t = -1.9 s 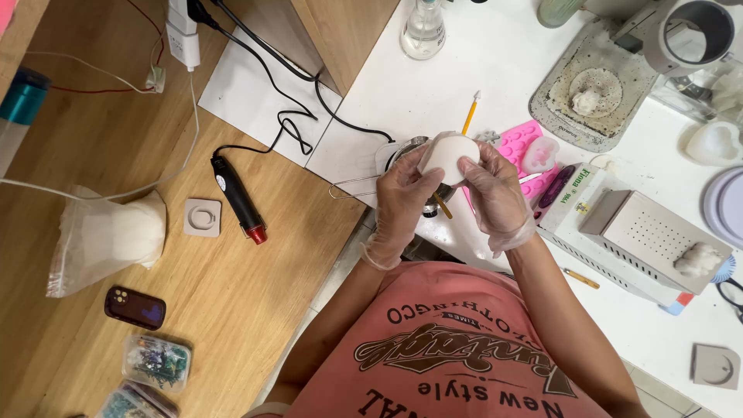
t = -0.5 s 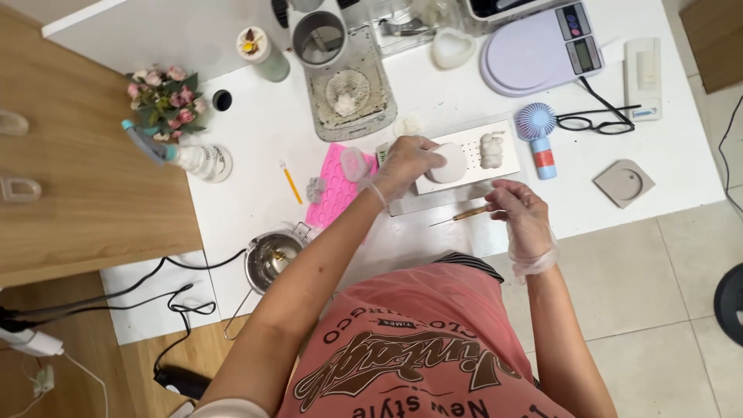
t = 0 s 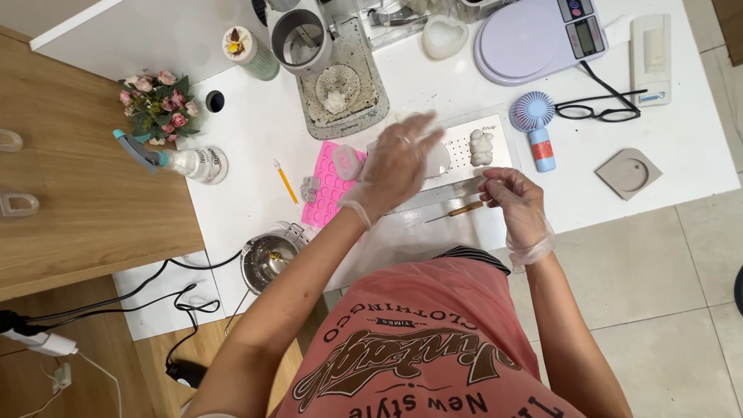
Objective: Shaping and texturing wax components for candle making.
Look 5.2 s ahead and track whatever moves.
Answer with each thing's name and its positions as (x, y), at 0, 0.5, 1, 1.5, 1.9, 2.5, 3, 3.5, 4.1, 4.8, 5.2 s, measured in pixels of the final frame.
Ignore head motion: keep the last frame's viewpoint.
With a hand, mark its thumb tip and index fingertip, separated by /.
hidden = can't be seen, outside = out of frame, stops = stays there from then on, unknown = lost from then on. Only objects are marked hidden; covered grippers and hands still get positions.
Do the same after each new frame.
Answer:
left hand: (420, 156)/(439, 132) (423, 199)/(432, 153) (426, 200)/(435, 151) (425, 199)/(434, 151) (429, 196)/(433, 168) (427, 198)/(435, 166) (429, 201)/(435, 158) (426, 203)/(439, 158) (424, 197)/(438, 152) stops
right hand: (492, 183)/(485, 176) (450, 183)/(426, 146) (458, 187)/(428, 147) (457, 189)/(428, 149) (382, 148)/(385, 128) (384, 144)/(398, 152) (385, 150)/(396, 153) (449, 161)/(439, 127) (452, 203)/(443, 163) (447, 174)/(442, 154) (455, 170)/(446, 157)

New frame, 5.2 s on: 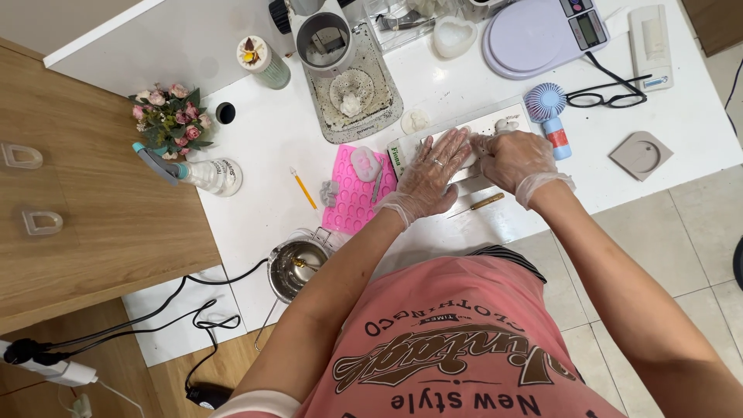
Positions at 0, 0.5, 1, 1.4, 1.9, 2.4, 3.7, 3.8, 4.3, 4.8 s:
left hand: (453, 186)/(467, 145) (451, 187)/(460, 152) (454, 190)/(458, 153) (456, 188)/(460, 147) (453, 189)/(458, 150) (458, 186)/(469, 139) (453, 175)/(461, 145) (449, 157)/(461, 147) (455, 155)/(462, 151) (457, 157)/(465, 147)
right hand: (488, 157)/(477, 145) (464, 154)/(467, 135) (464, 162)/(462, 144) (458, 162)/(462, 156) (464, 160)/(473, 160) (479, 155)/(470, 150) (478, 180)/(462, 160) stops

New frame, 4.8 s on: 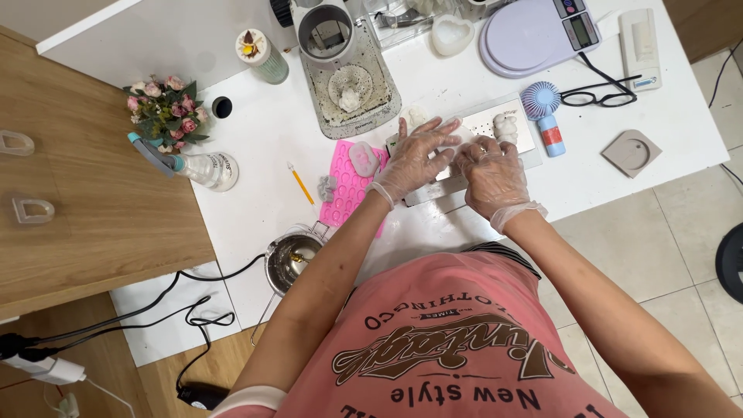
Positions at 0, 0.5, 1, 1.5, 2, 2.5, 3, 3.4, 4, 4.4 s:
left hand: (452, 156)/(460, 146) (442, 149)/(457, 142) (441, 151)/(457, 143) (442, 150)/(457, 142) (441, 150)/(456, 143) (443, 150)/(456, 143) (445, 155)/(457, 148) (414, 127)/(425, 121) (253, 201)/(284, 227) (215, 270)/(249, 276)
right hand: (475, 179)/(460, 158) (475, 180)/(458, 161) (468, 185)/(449, 164) (474, 177)/(455, 161) (479, 177)/(462, 158) (469, 176)/(454, 162) (469, 175)/(453, 157) (468, 172)/(451, 157) (311, 216)/(290, 197) (258, 286)/(233, 278)

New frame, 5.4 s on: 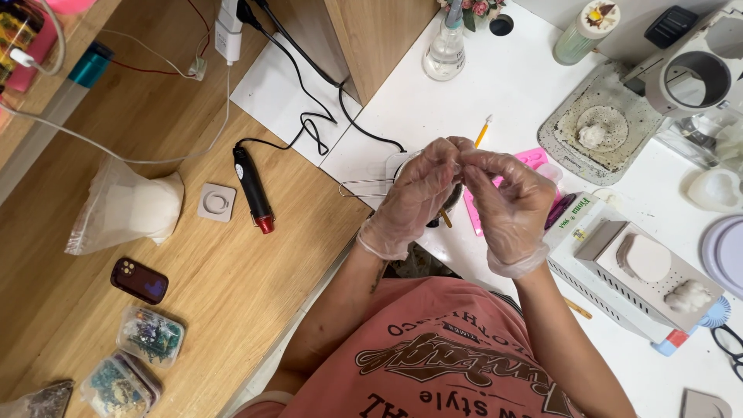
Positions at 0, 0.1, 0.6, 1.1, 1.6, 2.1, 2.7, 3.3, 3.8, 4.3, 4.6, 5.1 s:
white wax disc: (646, 258) (646, 258) (646, 258) (646, 258) (646, 258) (646, 258) (646, 258) (646, 258) (646, 258) (635, 248) (634, 249) (611, 250)
steel melting pot with gold spoon and white heater base: (416, 181) (416, 181) (416, 181) (416, 181) (431, 184) (430, 180) (434, 132) (477, 108) stops
left hand: (447, 168)/(455, 166) (449, 166)/(450, 166) (389, 167)/(394, 163) (398, 190)/(401, 204) (392, 212)/(396, 204) (388, 202)/(394, 195) (390, 164)/(396, 161) (403, 213)/(409, 221) (549, 227)/(552, 230) (581, 226)/(579, 229) (611, 224)/(595, 234) (600, 246)/(593, 249)
right hand: (468, 170)/(468, 159) (472, 169)/(472, 159) (445, 183)/(440, 176) (566, 226)/(564, 222) (465, 217)/(458, 213) (457, 198)/(444, 203) (460, 161)/(460, 164) (532, 228)/(532, 213) (660, 277)/(691, 248) (609, 244)/(647, 236) (593, 262)/(634, 233) (602, 259)/(630, 223)

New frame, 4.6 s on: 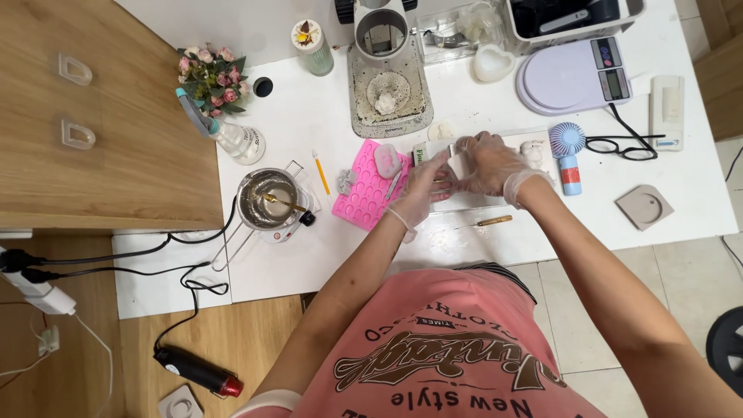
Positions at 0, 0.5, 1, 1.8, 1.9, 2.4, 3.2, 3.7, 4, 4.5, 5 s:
white wax disc: (461, 164) (452, 176) (311, 224) (229, 193) (236, 187) (237, 185) (244, 185) (246, 186) (249, 186) (251, 185) (257, 187)
yellow sculpting tool with white tips: (322, 174) (322, 174) (322, 174) (333, 115) (308, 152) (274, 188) (277, 182) (280, 182) (282, 183) (288, 180) (289, 177)
left hand: (443, 153)/(448, 164) (452, 173)/(455, 176) (301, 233)/(317, 215) (237, 196)/(247, 179) (243, 187)/(249, 172) (244, 186)/(253, 175) (253, 187)/(253, 179) (253, 189)/(256, 181) (255, 189)/(261, 180) (257, 188)/(263, 180) (261, 190)/(268, 181)
right hand: (453, 193)/(461, 146) (453, 188)/(450, 144) (339, 157)/(348, 149) (356, 117)/(357, 119) (338, 143)/(341, 145) (294, 180)/(288, 177) (293, 175)/(289, 169) (294, 175)/(291, 169) (299, 175)/(296, 171) (299, 174)/(297, 168) (300, 170)/(296, 165)

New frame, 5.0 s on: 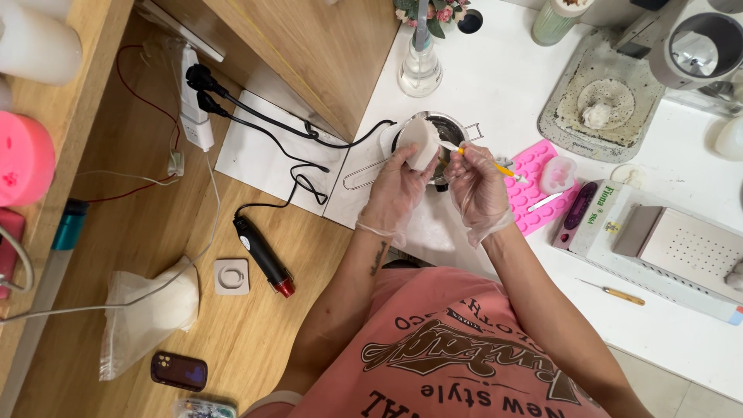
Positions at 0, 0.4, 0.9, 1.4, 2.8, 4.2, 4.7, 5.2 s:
white wax disc: (419, 144) (422, 146) (423, 148) (425, 151) (425, 156) (425, 159) (420, 161) (427, 166)
left hand: (413, 147)/(418, 141) (415, 148)/(422, 141) (414, 150)/(421, 139) (417, 154)/(425, 145) (416, 157)/(427, 147) (416, 159)/(432, 147) (412, 149)/(428, 145) (419, 154)/(437, 149)

